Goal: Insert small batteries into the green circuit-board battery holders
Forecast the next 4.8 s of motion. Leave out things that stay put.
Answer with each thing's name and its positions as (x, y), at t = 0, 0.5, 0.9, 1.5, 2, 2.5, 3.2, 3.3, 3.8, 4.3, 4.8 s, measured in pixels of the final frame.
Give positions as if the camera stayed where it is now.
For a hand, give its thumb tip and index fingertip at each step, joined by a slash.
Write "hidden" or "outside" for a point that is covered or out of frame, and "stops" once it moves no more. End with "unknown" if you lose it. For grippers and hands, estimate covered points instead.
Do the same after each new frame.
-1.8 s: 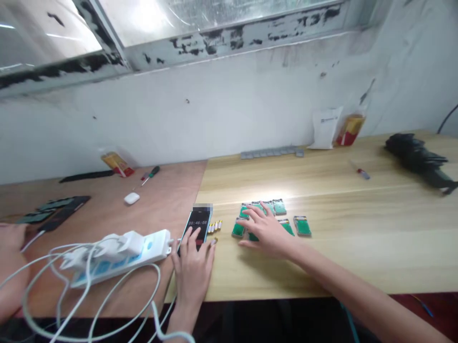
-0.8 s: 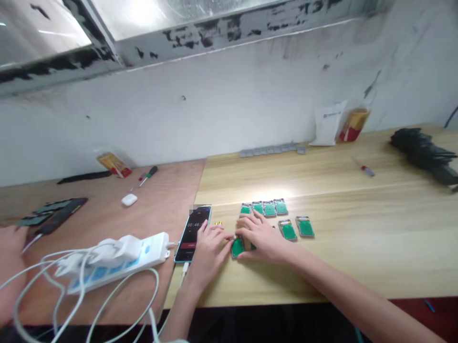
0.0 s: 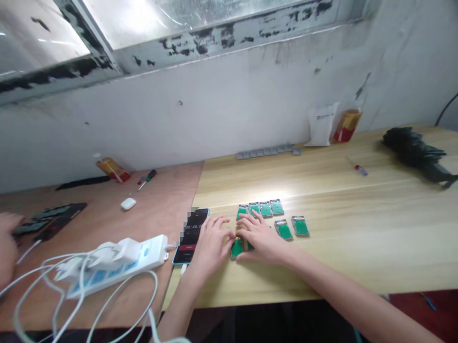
small white and yellow battery: hidden hidden hidden hidden hidden hidden hidden hidden (221, 225) (243, 199) (223, 187)
right hand: (236, 263)/(237, 239) (237, 262)/(236, 238) (237, 262)/(236, 237) (238, 246)/(235, 227) (265, 212)/(263, 205) (286, 195)/(283, 194) (282, 200)/(280, 197) (283, 199)/(280, 197) (281, 209)/(277, 201) (278, 214)/(275, 200) (275, 215)/(273, 202)

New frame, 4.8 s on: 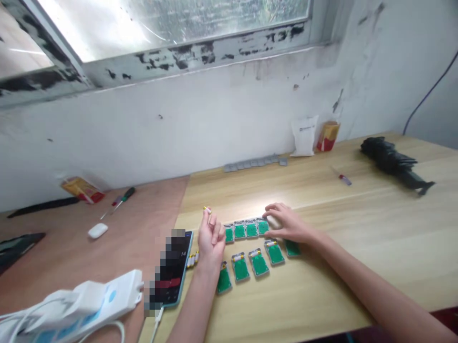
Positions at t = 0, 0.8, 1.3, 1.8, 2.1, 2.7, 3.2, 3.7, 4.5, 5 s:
small white and yellow battery: (208, 210) (245, 213) (249, 218) (259, 218) (261, 218) hidden hidden hidden hidden hidden
small white and yellow battery: hidden hidden hidden hidden hidden hidden (203, 255) (238, 224) (250, 225) (249, 226)
left hand: (211, 206)/(215, 211) (247, 217)/(244, 212) (250, 220)/(250, 216) (262, 219)/(263, 220) (263, 218)/(265, 221) (218, 238)/(220, 230) (202, 256)/(202, 254) (239, 226)/(238, 227) (249, 225)/(250, 227) (227, 229)/(228, 220)
right hand: (266, 236)/(263, 220) (266, 237)/(262, 220) (265, 236)/(262, 220) (266, 234)/(263, 218) (266, 234)/(263, 218) (267, 236)/(264, 221) (266, 235)/(261, 213) (252, 239)/(252, 224) stops

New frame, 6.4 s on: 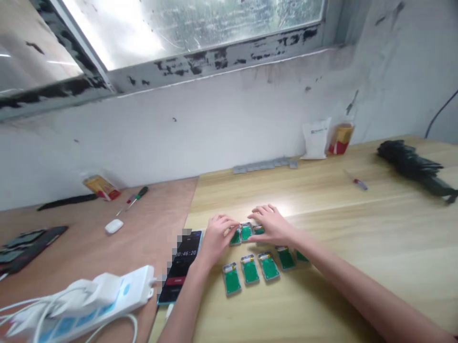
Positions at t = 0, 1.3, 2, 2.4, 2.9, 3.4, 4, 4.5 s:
small white and yellow battery: hidden (198, 263) (200, 265) (201, 266) (219, 254) (231, 236) stops
left hand: (238, 227)/(241, 228) (245, 229)/(249, 230) (216, 254)/(217, 242) (202, 269)/(203, 262) (217, 256)/(221, 256) (232, 239)/(234, 239) (231, 239)/(236, 234) (232, 238)/(234, 239)
right hand: (249, 240)/(249, 221) (248, 245)/(246, 227) (250, 246)/(247, 230) (248, 248)/(245, 230) (234, 256)/(235, 236) stops

